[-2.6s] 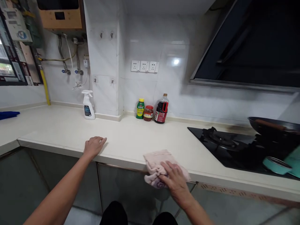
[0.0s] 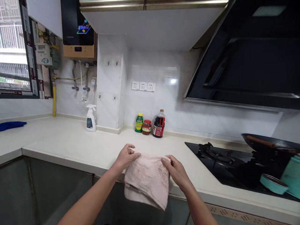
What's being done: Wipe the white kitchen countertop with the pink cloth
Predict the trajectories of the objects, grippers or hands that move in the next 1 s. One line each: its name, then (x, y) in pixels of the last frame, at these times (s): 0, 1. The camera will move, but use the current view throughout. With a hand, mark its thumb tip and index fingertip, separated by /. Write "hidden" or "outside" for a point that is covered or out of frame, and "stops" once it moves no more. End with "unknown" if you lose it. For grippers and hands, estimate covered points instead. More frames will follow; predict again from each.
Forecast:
pink cloth: (147, 180) (155, 179)
left hand: (139, 156)/(136, 151) (181, 194)/(171, 174)
right hand: (164, 162)/(163, 164) (180, 175)/(180, 176)

